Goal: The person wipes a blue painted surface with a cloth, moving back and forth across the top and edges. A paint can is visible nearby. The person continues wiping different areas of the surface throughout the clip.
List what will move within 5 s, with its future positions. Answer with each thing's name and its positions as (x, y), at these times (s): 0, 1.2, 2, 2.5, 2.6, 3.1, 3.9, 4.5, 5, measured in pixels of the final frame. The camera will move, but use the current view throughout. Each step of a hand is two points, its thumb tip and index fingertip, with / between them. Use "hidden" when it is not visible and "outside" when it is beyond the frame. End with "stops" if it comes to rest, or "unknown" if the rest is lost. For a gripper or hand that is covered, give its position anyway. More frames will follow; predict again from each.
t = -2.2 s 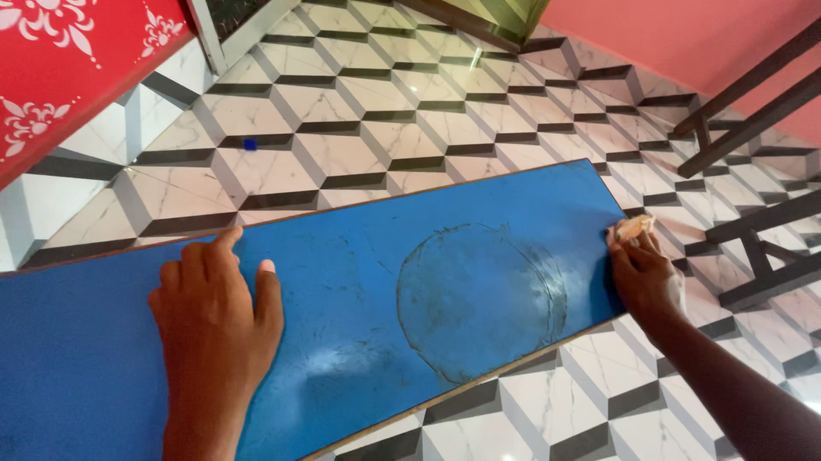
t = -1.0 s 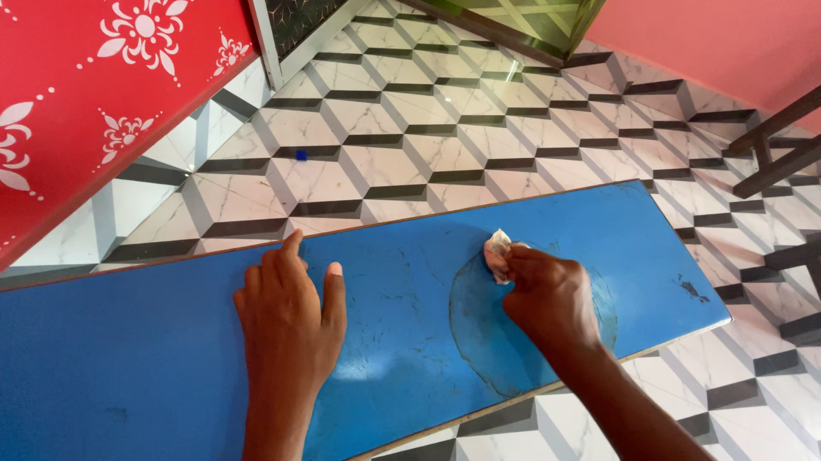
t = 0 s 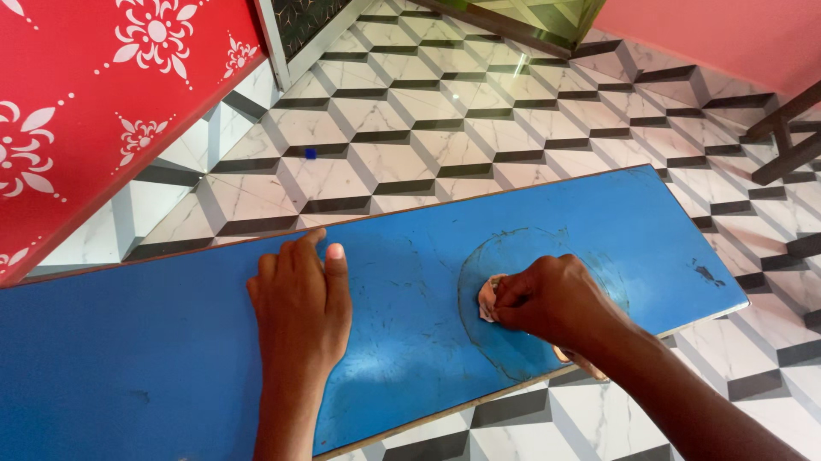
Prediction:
pale orange patterned cloth: (491, 300) (505, 288) (499, 297) (501, 287) (499, 292) (494, 298) (497, 299) (495, 300) (507, 279)
right hand: (501, 308)/(504, 309) (508, 310)/(514, 310) (500, 311)/(507, 307) (506, 303)/(522, 306) (503, 310)/(516, 315) (506, 318)/(516, 317) (505, 311)/(512, 303) (509, 311)/(513, 305) (504, 297)/(502, 281)

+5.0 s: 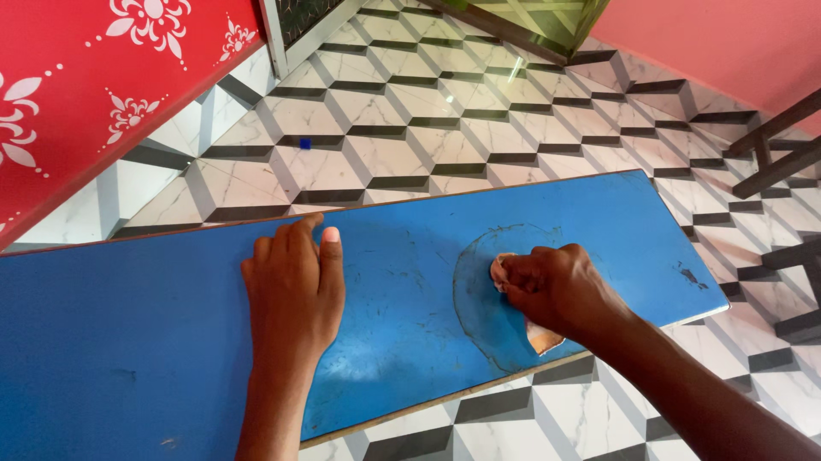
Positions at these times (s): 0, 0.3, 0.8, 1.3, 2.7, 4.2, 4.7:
pale orange patterned cloth: (504, 274) (503, 276) (495, 291) (508, 275) (625, 261) (477, 257) (315, 243)
left hand: (335, 231)/(322, 218) (331, 234)/(324, 226) (334, 232)/(324, 222) (332, 232)/(320, 223) (342, 237)/(326, 229) (276, 285)/(261, 252) (142, 293)/(116, 273)
right hand: (500, 292)/(499, 276) (506, 295)/(503, 276) (503, 300)/(512, 294) (507, 290)/(517, 287) (617, 299)/(613, 280) (421, 289)/(432, 256) (256, 281)/(282, 247)

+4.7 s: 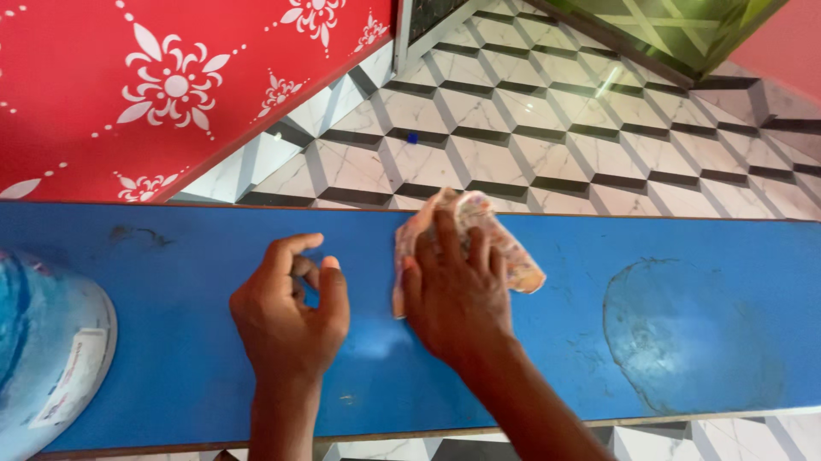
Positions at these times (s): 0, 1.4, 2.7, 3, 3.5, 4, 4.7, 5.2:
pale orange patterned cloth: (464, 241) (419, 314) (414, 321) (414, 321) (421, 307) (427, 299) (414, 295) (404, 305)
left hand: (333, 262)/(316, 241) (254, 244)/(237, 227) (260, 244)/(238, 223) (261, 246)/(239, 224) (258, 243)/(234, 223) (264, 242)/(242, 225) stops
right hand: (411, 267)/(428, 239) (420, 306)/(420, 296) (404, 308)/(409, 301) (406, 309)/(409, 301) (419, 301)/(422, 293) (421, 301)/(423, 296) (407, 301)/(408, 292) (396, 301)/(397, 293)

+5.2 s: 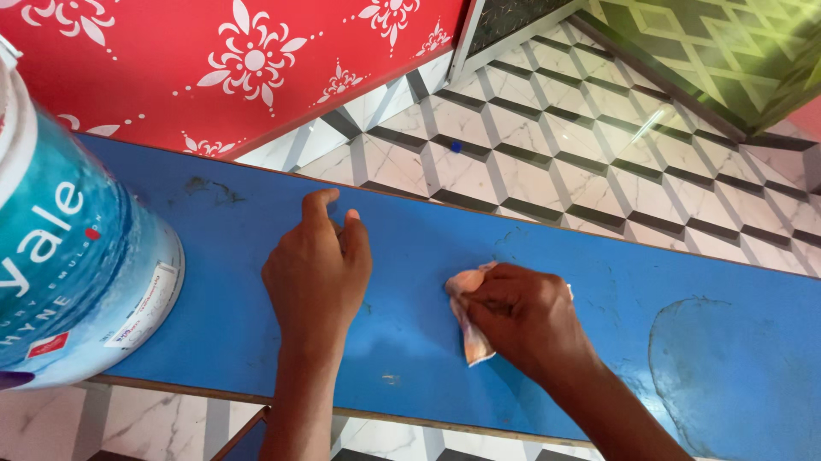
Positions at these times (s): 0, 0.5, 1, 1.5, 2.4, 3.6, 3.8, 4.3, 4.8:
pale orange patterned cloth: (470, 303) (464, 306) (480, 308) (491, 299) (493, 314) (366, 322) (454, 274) (563, 261) (418, 244)
left hand: (350, 215)/(332, 202) (349, 212)/(331, 200) (351, 213)/(331, 200) (353, 217)/(333, 206) (353, 215)/(331, 202) (294, 210)/(270, 193) (300, 206)/(280, 194) (310, 213)/(300, 195) (323, 217)/(311, 192)
right hand: (462, 298)/(464, 291) (461, 305)/(466, 298) (474, 302)/(477, 286) (484, 296)/(487, 284) (486, 326)/(487, 309) (310, 401)/(306, 365) (425, 317)/(432, 318) (507, 264)/(529, 245) (373, 287)/(385, 255)

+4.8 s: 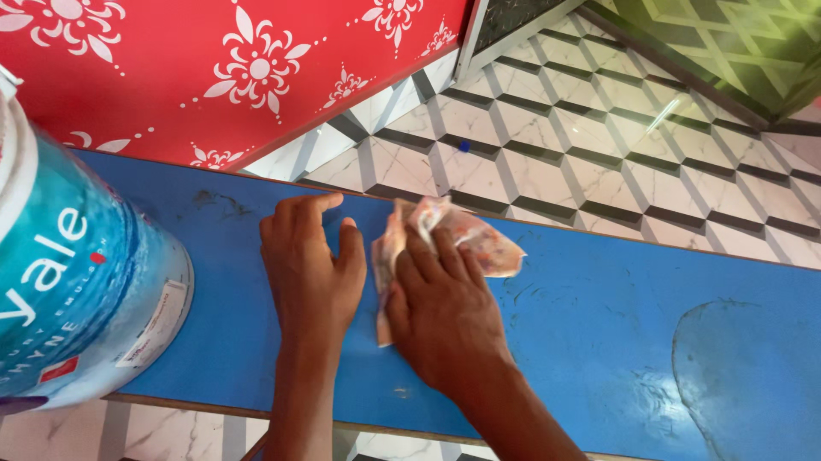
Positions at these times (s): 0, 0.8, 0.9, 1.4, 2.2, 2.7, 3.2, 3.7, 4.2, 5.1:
pale orange patterned cloth: (443, 246) (668, 308) (672, 305) (677, 301) (752, 273) outside outside outside outside outside
left hand: (347, 221)/(335, 197) (368, 224)/(359, 207) (383, 230)/(374, 210) (540, 275)/(524, 242) (570, 283)/(550, 249) (568, 281)/(550, 251) (607, 297)/(600, 271) (607, 299)/(601, 275) (606, 300)/(600, 280) (611, 300)/(602, 283)
right hand: (399, 290)/(409, 257) (611, 333)/(626, 305) (609, 338)/(618, 302) (618, 327)/(632, 285) (701, 298)/(704, 268) outside (753, 367)/(764, 343) outside outside/(816, 415) outside

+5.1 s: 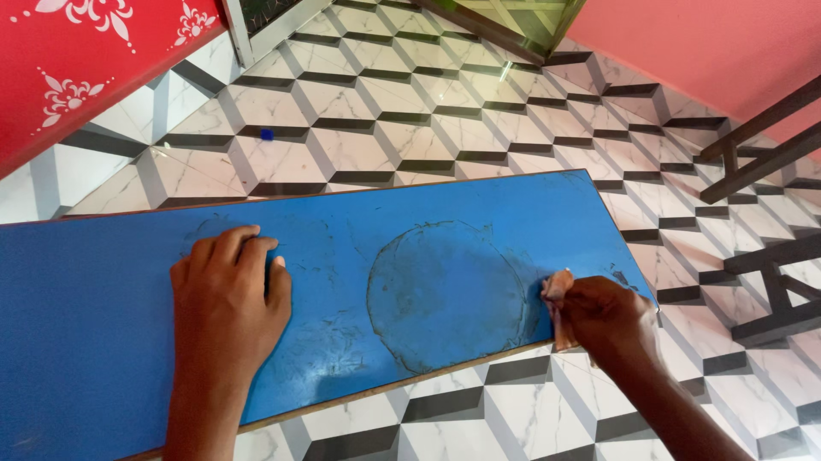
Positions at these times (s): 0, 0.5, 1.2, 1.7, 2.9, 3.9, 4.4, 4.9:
pale orange patterned cloth: (559, 300) (547, 308) (555, 294) (591, 267) (457, 261) (331, 259) (438, 266) (347, 285)
left hand: (280, 263)/(272, 249) (278, 262)/(270, 249) (279, 258)/(271, 248) (279, 260)/(271, 246) (274, 259)/(270, 249) (230, 261)/(240, 237) (246, 258)/(250, 243) (254, 251)/(260, 238)
right hand: (561, 302)/(566, 292) (546, 310)/(548, 295) (555, 288)/(555, 287) (550, 276)/(558, 246) (411, 279)/(422, 259) (275, 312)/(284, 264) (395, 291)/(404, 258) (304, 360)/(302, 321)

